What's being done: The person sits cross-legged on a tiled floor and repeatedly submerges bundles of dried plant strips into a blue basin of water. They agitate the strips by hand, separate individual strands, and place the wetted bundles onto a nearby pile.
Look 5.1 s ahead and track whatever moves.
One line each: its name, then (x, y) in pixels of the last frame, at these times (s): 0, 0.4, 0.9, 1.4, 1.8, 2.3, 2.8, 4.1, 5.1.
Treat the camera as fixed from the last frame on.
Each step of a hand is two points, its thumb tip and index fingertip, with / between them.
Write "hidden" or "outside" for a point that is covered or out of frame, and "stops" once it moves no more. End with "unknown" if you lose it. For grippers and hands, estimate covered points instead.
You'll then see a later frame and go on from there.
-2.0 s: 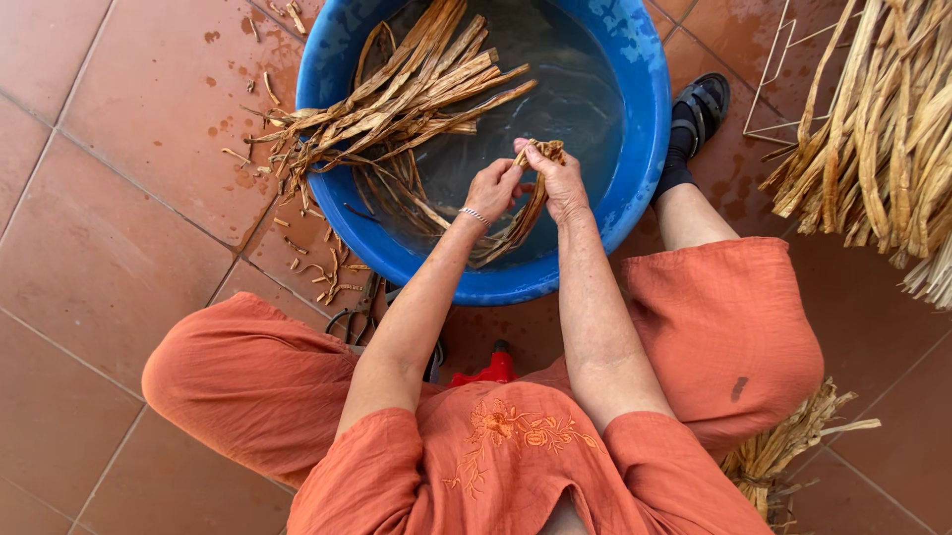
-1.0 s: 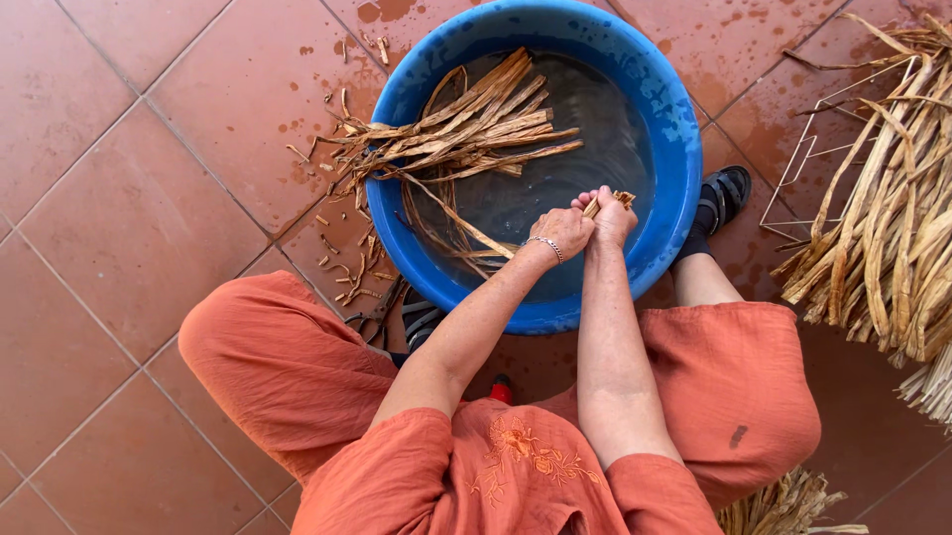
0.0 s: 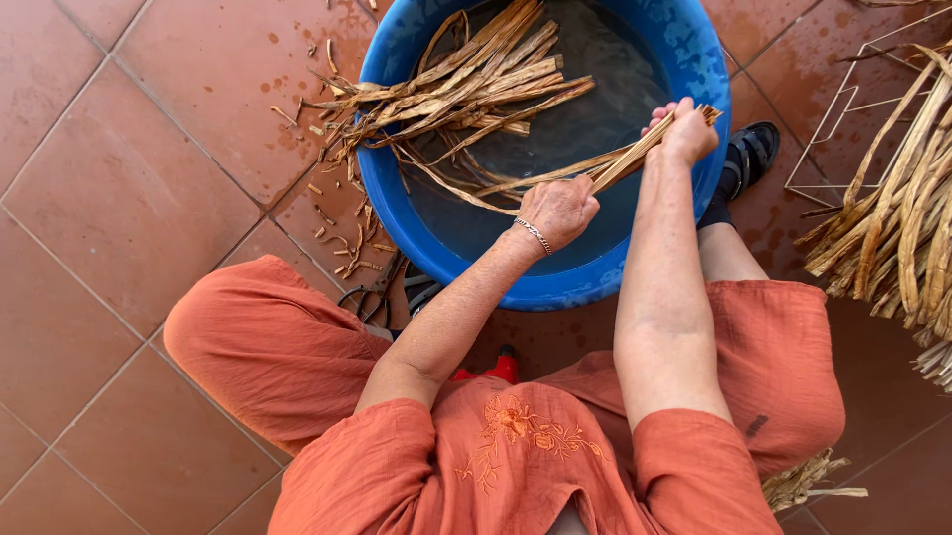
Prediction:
gathered bundle of plant strips: (602, 166) (639, 166) (669, 148) (589, 193) (597, 189) (578, 214) (568, 242) (628, 149) (593, 199)
left hand: (587, 195)/(577, 197) (563, 215)/(555, 219) (463, 209)/(456, 212) (460, 201)/(460, 192) (519, 94)/(517, 86) (557, 190)/(556, 189) (587, 183)/(588, 176) (510, 189)/(511, 191) (514, 94)/(512, 88)
right hand: (689, 91)/(674, 100) (741, 100)/(729, 104) (805, 81)/(783, 84) (591, 139)/(607, 135) (637, 124)/(643, 131) (604, 143)/(600, 145) (592, 176)/(587, 170) (734, 72)/(728, 80) (598, 132)/(612, 121)

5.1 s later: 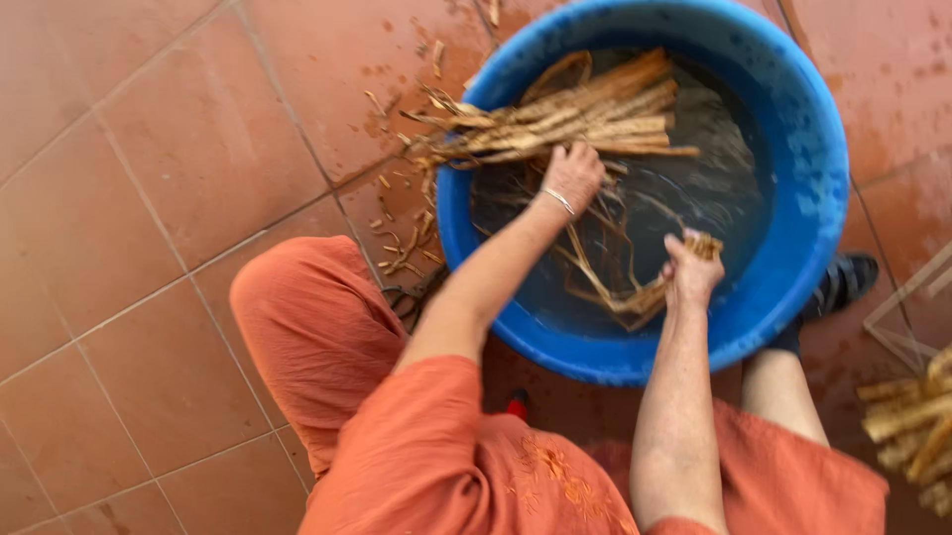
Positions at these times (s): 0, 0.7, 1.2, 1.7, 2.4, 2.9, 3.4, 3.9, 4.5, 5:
gathered bundle of plant strips: (643, 302) (645, 269) (656, 282) (642, 306) (613, 325) (635, 306) (637, 307) (653, 299) (633, 285) (600, 311)
loose heap of plant strips: (565, 122) (565, 122) (580, 161) (590, 208) stops
left hand: (595, 174)/(595, 166) (658, 197)/(658, 191) (645, 146)/(637, 149) (653, 235)/(656, 244) (655, 276)/(658, 271) (642, 300)/(632, 310) (617, 324)/(615, 341) (561, 333)/(556, 346) (483, 255)/(499, 241) (552, 326)/(542, 304)
right hand: (669, 237)/(688, 231) (694, 207)/(691, 204) (716, 226)/(714, 227) (682, 254)/(679, 239) (668, 274)/(659, 264) (690, 260)/(676, 266) (719, 249)/(709, 255) (750, 246)/(740, 249) (731, 251)/(727, 256) (667, 248)/(679, 258)

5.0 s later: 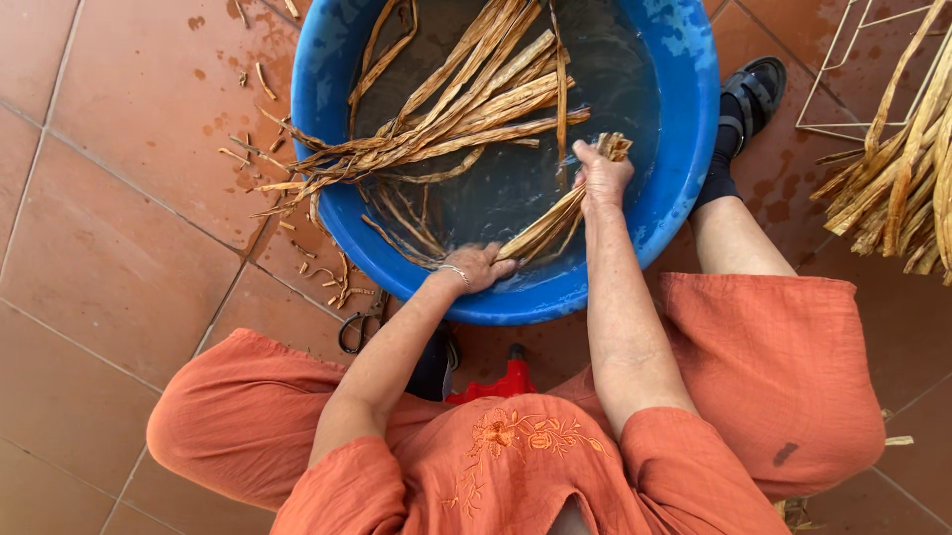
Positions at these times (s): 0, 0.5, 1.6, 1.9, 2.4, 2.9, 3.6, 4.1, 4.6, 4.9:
gathered bundle of plant strips: (547, 226) (543, 260) (564, 237) (549, 255) (570, 228) (578, 208) (642, 159) (583, 202) (557, 212) (550, 196)
left hand: (513, 262)/(497, 247) (548, 196)/(570, 162) (562, 160)/(563, 154) (566, 173)/(568, 168) (566, 226)/(559, 223) (549, 249)/(539, 249) (480, 273)/(475, 278) (443, 231)/(430, 236) (523, 234)/(510, 211) (506, 234)/(500, 205)
right hand: (575, 135)/(591, 139) (526, 179)/(528, 180) (570, 144)/(569, 134) (572, 156)/(570, 151) (613, 144)/(607, 153) (637, 111)/(632, 122) (759, 52)/(759, 53) (655, 109)/(652, 122) (624, 125)/(619, 132) (619, 73)/(625, 77)

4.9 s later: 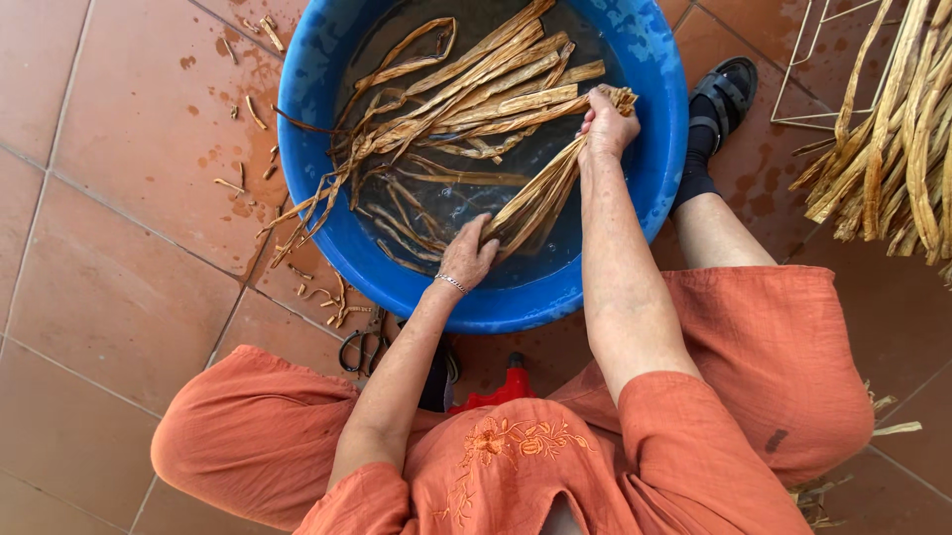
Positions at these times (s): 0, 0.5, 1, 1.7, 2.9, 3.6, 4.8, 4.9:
gathered bundle of plant strips: (535, 201) (543, 246) (539, 254) (571, 231) (548, 239) (523, 269) (554, 239) (562, 235)
left hand: (495, 240)/(487, 213) (529, 187)/(530, 165) (556, 178)/(550, 174) (551, 241)/(546, 240) (553, 182)/(543, 173) (511, 215)/(502, 196) (537, 248)/(535, 253) (529, 254)/(530, 255)
right hand: (592, 77)/(598, 80) (544, 163)/(550, 160) (555, 158)/(554, 157) (616, 134)/(621, 139) (563, 154)/(567, 154) (531, 196)/(535, 186) (593, 154)/(599, 156) (613, 145)/(618, 143)

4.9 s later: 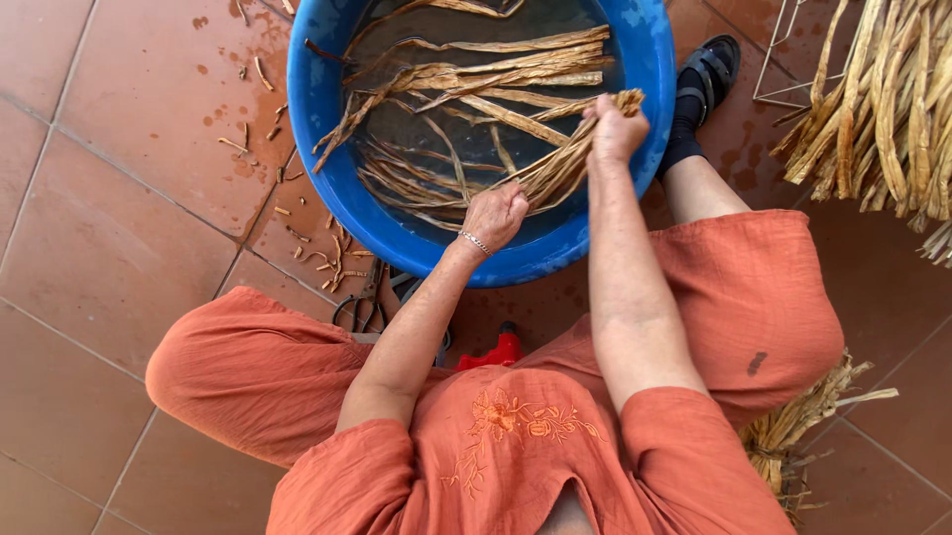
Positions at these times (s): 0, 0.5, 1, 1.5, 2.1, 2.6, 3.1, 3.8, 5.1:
gathered bundle of plant strips: (550, 175) (582, 139) (596, 123) (563, 157) (505, 198) (509, 219) (525, 214) (543, 165) (505, 220)
left hand: (519, 192)/(519, 196) (496, 203)/(494, 208) (444, 216)/(444, 222) (419, 197)/(424, 155) (468, 177)/(459, 159) (480, 169)/(478, 148) (518, 125)/(516, 128) (530, 171)/(523, 177) (470, 216)/(476, 173)
right hand: (600, 88)/(604, 87) (658, 32)/(666, 35) (697, 35)/(704, 31) (618, 91)/(622, 92) (532, 109)/(544, 114) (537, 135)/(543, 136) (547, 123)/(547, 112) (598, 93)/(592, 100) (508, 172)/(515, 161)

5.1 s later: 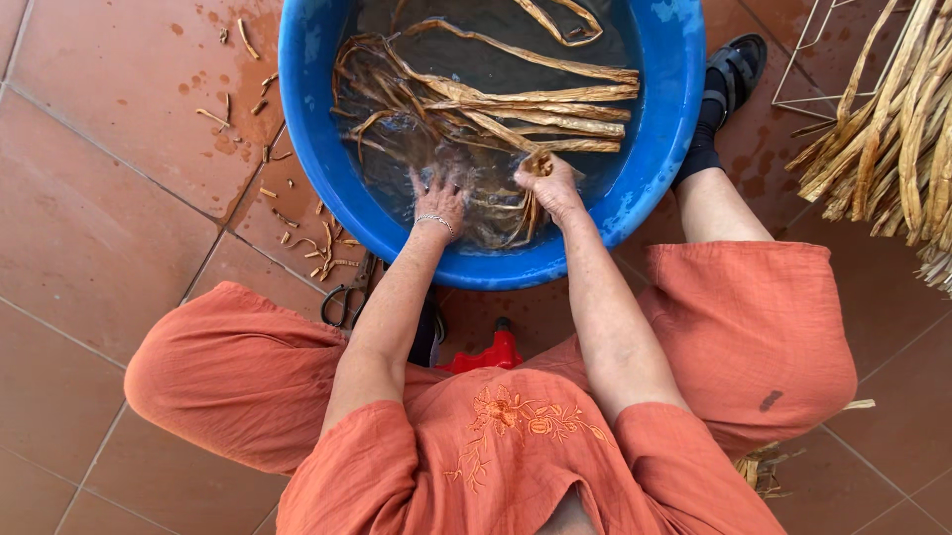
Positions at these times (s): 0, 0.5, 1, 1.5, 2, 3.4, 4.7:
gathered bundle of plant strips: (506, 223) (506, 217) (564, 130) (596, 77) (516, 173) (539, 80) outside
left hand: (470, 216)/(478, 171) (475, 201)/(470, 151) (564, 180)/(559, 133) (463, 156)/(451, 157) (424, 172)/(421, 141) (375, 36)/(367, 27) (808, 86)/(850, 55)
right hand: (512, 174)/(520, 162) (517, 133)/(523, 128) (633, 20)/(615, 27) outside (572, 126)/(577, 127) (830, 61)/(799, 39) outside

